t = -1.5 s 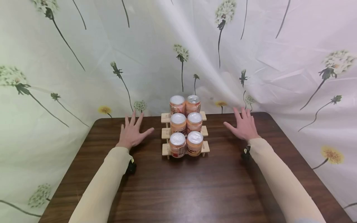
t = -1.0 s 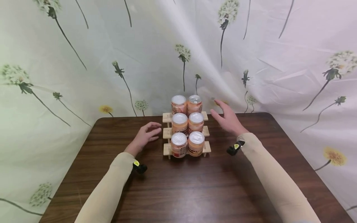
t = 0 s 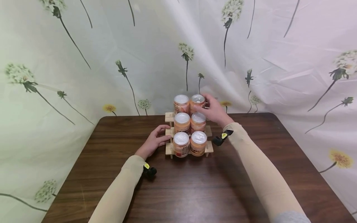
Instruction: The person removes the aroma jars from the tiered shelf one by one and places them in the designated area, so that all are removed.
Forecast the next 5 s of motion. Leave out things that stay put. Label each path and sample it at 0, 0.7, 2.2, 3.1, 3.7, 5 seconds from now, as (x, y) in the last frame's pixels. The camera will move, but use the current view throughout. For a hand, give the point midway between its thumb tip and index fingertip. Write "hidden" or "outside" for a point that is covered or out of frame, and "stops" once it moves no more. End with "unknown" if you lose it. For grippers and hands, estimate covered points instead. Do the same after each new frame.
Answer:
orange can with silver top: (197, 103) (198, 102) (222, 109) (218, 123) (218, 125) (218, 127)
right hand: (188, 101) (187, 101) (214, 103) (209, 119) (209, 120) (191, 101)

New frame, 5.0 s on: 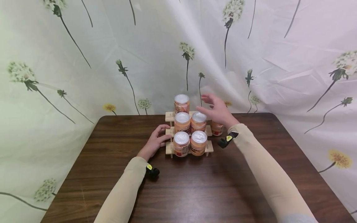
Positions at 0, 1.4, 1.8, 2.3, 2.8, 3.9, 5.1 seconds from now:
orange can with white top: (182, 103) (182, 103) (182, 103) (190, 99) (206, 95) (231, 105) (234, 121)
right hand: (191, 101) (172, 102) (172, 101) (180, 94) (197, 89) (222, 99) (225, 115)

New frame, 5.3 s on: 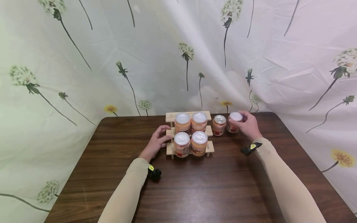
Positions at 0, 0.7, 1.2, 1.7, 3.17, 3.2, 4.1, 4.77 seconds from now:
orange can with white top: (199, 122) (199, 122) (199, 122) (199, 122) (199, 122) (199, 122) (203, 121) (214, 117)
right hand: (226, 117) (226, 119) (227, 119) (222, 109) (190, 119) (190, 119) (193, 117) (206, 112)

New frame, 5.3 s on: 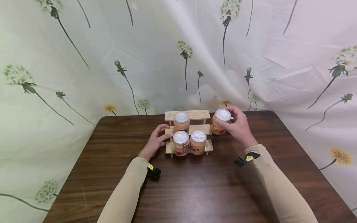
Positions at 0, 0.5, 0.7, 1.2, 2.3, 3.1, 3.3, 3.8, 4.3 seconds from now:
orange can with white top: (221, 121) (224, 128) (225, 130) (223, 136) (222, 137) stops
right hand: (212, 116) (216, 122) (216, 124) (215, 130) (213, 133) (214, 131) (216, 125) (197, 115) (175, 117)

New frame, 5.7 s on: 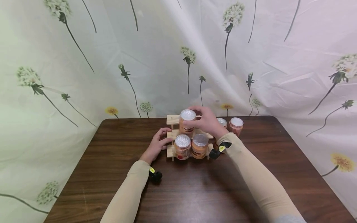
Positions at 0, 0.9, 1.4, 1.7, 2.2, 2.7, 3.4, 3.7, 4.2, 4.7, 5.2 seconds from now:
orange can with white top: (187, 122) (208, 115) (218, 118) (225, 119) (238, 124) (244, 129) (241, 136) (241, 139) stops
right hand: (178, 117) (198, 109) (208, 111) (216, 113) (229, 117) (236, 123) (233, 130) (232, 133) stops

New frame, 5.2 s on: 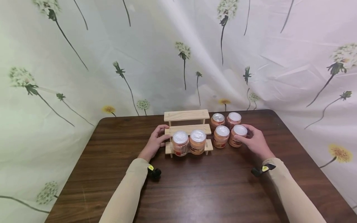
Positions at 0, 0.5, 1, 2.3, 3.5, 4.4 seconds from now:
orange can with white top: (197, 142) (197, 142) (197, 142) (200, 143) (225, 151) (224, 152)
right hand: (229, 131) (229, 124) (202, 131) (189, 139) (215, 145) (215, 148)

